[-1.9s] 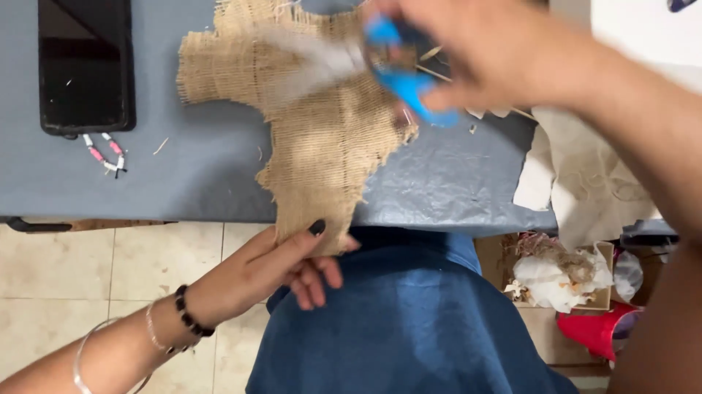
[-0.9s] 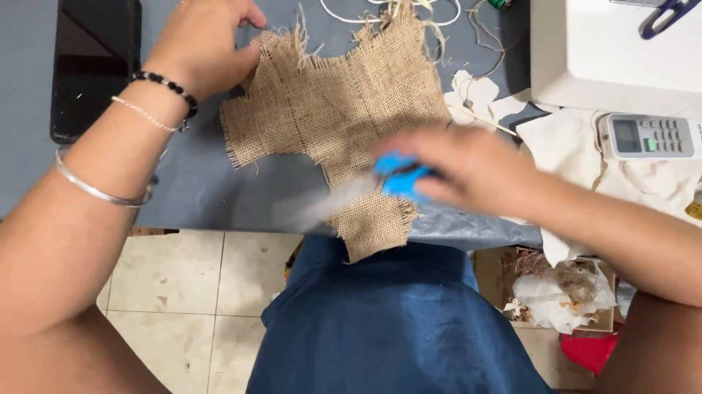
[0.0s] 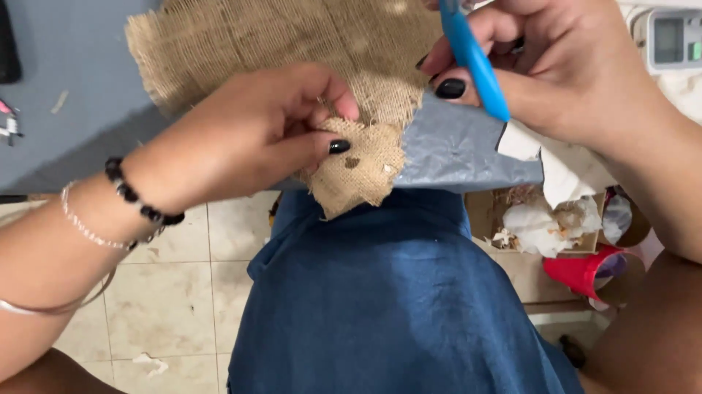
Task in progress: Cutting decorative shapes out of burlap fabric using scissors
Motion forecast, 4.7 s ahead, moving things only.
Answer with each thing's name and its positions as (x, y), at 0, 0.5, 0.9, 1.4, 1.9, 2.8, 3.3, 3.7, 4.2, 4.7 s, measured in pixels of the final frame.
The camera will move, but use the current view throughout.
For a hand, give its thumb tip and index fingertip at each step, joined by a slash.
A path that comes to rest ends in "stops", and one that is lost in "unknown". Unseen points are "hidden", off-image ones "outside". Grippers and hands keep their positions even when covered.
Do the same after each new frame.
blue-handled scissors: (461, 33) (364, 85) (354, 83) (499, 102) (466, 173) (492, 199) (469, 231) (472, 229) (474, 227) (486, 222)
flower-shaped burlap template: (353, 161) (347, 143) (341, 137) (349, 138) (347, 148) (355, 147) (338, 152) (353, 149) (332, 71) (347, 139)
left hand: (329, 140)/(346, 120) (325, 128)/(320, 103) (357, 208)/(369, 165) (342, 184)/(364, 162) (365, 277)/(360, 195) (351, 196)/(355, 173) (312, 214)/(303, 201) (338, 188)/(348, 176) (302, 139)/(315, 113) (338, 186)/(322, 165)
right hand: (452, 96)/(439, 22) (393, 143)/(387, 59) (421, 114)/(373, 51) (492, 194)/(471, 123) (438, 244)/(449, 177) (479, 263)/(461, 206) (482, 283)/(458, 236) (487, 282)/(457, 239) (484, 277)/(457, 237) (505, 284)/(476, 231)

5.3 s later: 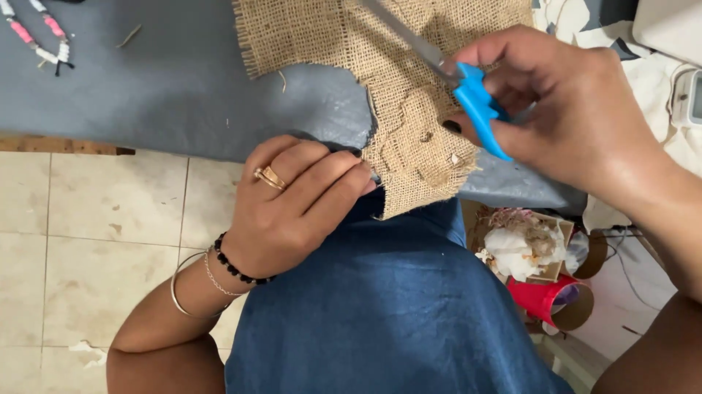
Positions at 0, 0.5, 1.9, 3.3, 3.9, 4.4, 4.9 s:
blue-handled scissors: (452, 72) (471, 79) (463, 86) (526, 207) (521, 216) (503, 215) (496, 217)
large burlap sheet: (395, 44) (395, 44) (395, 44) (391, 92) (391, 97) (384, 100) (393, 108)
flower-shaped burlap template: (424, 137) (417, 136) (420, 132) (434, 168) (437, 173) (431, 177) (441, 184)
left hand: (372, 176)/(366, 171) (377, 187)/(369, 158) (416, 235)/(439, 173) (396, 216)/(403, 213) (446, 210)/(441, 202) (429, 212)/(427, 210) (456, 213)/(450, 208)
right hand: (459, 131)/(458, 71) (453, 142)/(450, 86) (487, 122)/(487, 70) (479, 233)/(512, 202) (481, 239)/(507, 204) (466, 240)/(489, 206) (461, 245)/(481, 209)

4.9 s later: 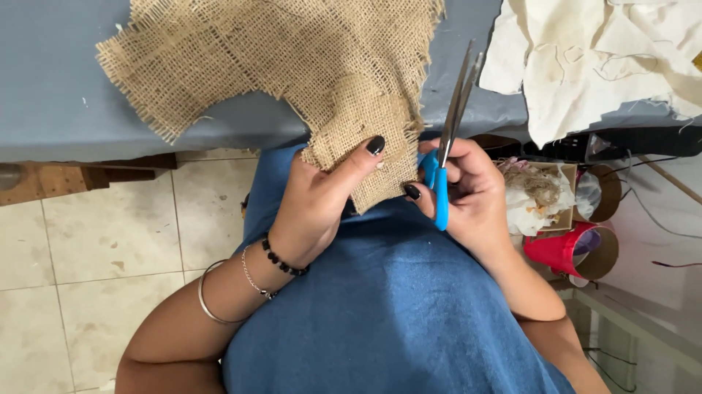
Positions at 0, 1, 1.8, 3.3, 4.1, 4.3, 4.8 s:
blue-handled scissors: (444, 151) (423, 95) (439, 95) (395, 79) (454, 89) (511, 123) (410, 98)
large burlap sheet: (296, 55) outside outside outside outside outside outside
flower-shaped burlap template: (362, 123) outside outside outside outside (242, 27) outside
left hand: (376, 147)/(375, 146) (309, 37)/(338, 21) (300, 12)/(299, 28) outside outside (251, 46)/(270, 52) (229, 21)/(255, 1)
right hand: (413, 190)/(428, 148) (497, 130)/(441, 88) (493, 132)/(449, 86) (439, 112)/(411, 72) (488, 156)/(478, 82) (536, 186)/(500, 130) (445, 149)/(415, 151)

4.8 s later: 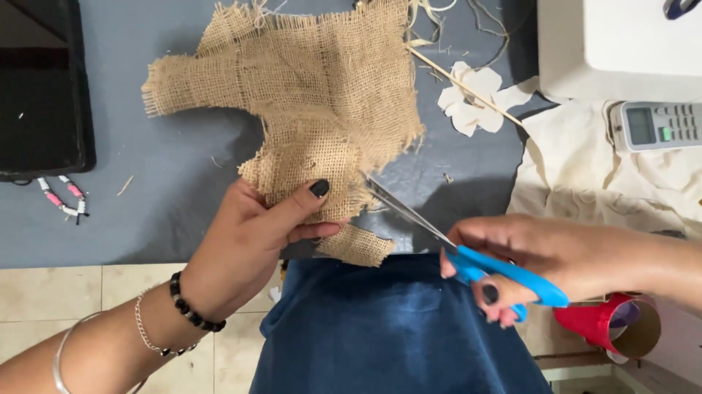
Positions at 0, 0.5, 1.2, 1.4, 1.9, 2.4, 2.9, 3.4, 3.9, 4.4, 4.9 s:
blue-handled scissors: (450, 244) (416, 225) (409, 222) (411, 228) (403, 244) (404, 236) (386, 219) (364, 210) (365, 218) (441, 216) (420, 195)
large burlap sheet: (313, 88) (313, 91) (293, 94) (290, 102) (292, 116) (266, 119) (241, 130) (219, 138) (222, 143) (286, 117) (285, 132)
flower-shaped burlap template: (310, 164) (320, 179) (307, 189) (303, 195) (300, 214) (285, 219) (277, 229) (257, 232) (267, 236) (320, 201) (310, 213)
left hand: (319, 194)/(335, 169) (328, 206)/(347, 189) (318, 217)/(337, 203) (316, 221)/(332, 216) (312, 240)/(331, 224) (298, 246)/(316, 229) (283, 259)/(305, 233) (263, 260)/(291, 239) (249, 233)/(254, 206) (313, 186)/(328, 190) (306, 201)/(309, 209)
right hand: (480, 302)/(452, 282) (438, 271)/(409, 258) (425, 277)/(406, 258) (430, 277)/(407, 267) (428, 286)/(400, 278) (408, 283)/(407, 266) (402, 273)/(403, 251) (386, 259)/(385, 239) (385, 272)/(386, 245) (450, 275)/(441, 239) (438, 261)/(416, 225)

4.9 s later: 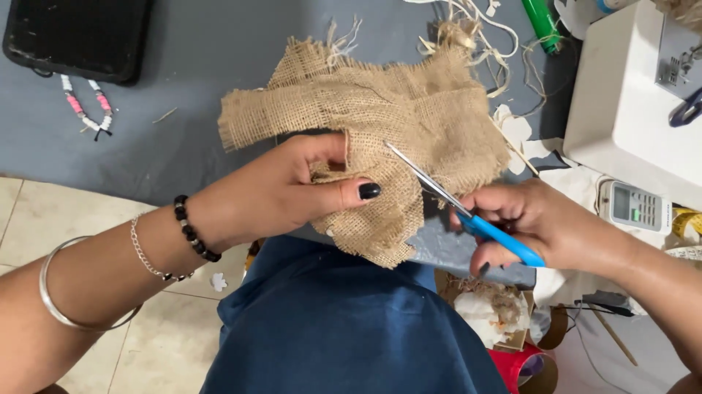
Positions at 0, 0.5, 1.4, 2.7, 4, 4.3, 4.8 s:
blue-handled scissors: (463, 211) (469, 235) (434, 186) (447, 165) (367, 266) (603, 44) (635, 25)
large burlap sheet: (378, 115) (367, 102) (351, 98) (356, 93) stops
flower-shaped burlap template: (367, 200) (355, 186) (336, 199) (313, 245) outside outside (549, 29)
rounded burlap cutout: hidden hidden hidden (311, 257) (230, 5) (386, 0) (559, 20)
left hand: (371, 187)/(364, 196) (365, 159)/(322, 188) (350, 172)/(363, 175) (325, 219)/(344, 214) outside outside (556, 10)/outside
right hand: (467, 275)/(450, 238) (498, 292)/(469, 266) (458, 248)/(431, 206) (462, 213)/(440, 179) (422, 252)/(388, 228) (527, 87)/(600, 16) (550, 62)/(591, 25)

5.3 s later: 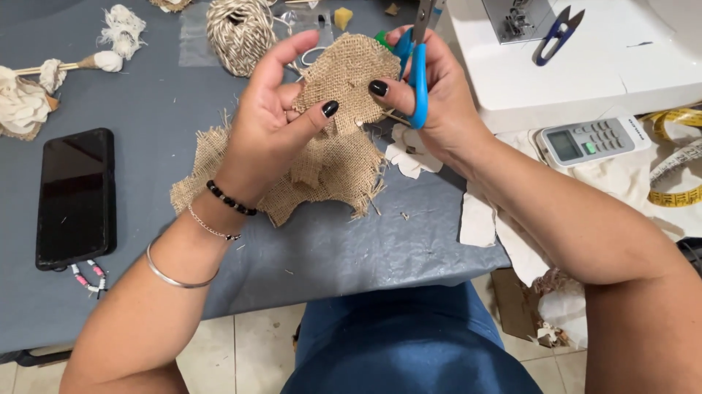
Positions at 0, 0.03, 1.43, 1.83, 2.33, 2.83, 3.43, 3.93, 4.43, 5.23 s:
blue-handled scissors: (418, 38) (418, 37) (390, 59) (396, 53) (398, 53) (408, 42) (415, 35) (410, 42) (414, 39) (412, 35)
flower-shaped burlap template: (350, 85) (350, 85) (314, 97) (313, 94) (330, 96) (328, 93) (335, 88) (337, 95) (337, 98) (335, 91)
rounded burlap cutout: (349, 74) (349, 74) (320, 82) (317, 81) (330, 79) (333, 76) (342, 70) (341, 79) (340, 80) (342, 72)
left hand: (336, 108)/(315, 40) (335, 106)/(317, 41) (332, 103)/(326, 83) (330, 101)/(325, 79) (334, 105)/(336, 77) (334, 110)/(304, 41) (321, 115)/(338, 61) (331, 110)/(339, 58) (328, 110)/(344, 86) (336, 119)/(347, 85)
right hand: (373, 87)/(391, 44) (373, 87)/(391, 45) (370, 112)/(375, 71) (371, 105)/(383, 57) (364, 103)/(376, 61) (373, 92)/(389, 49) (373, 87)/(391, 44) (374, 86)/(406, 25) (372, 88)/(400, 29) (376, 87)/(393, 45)

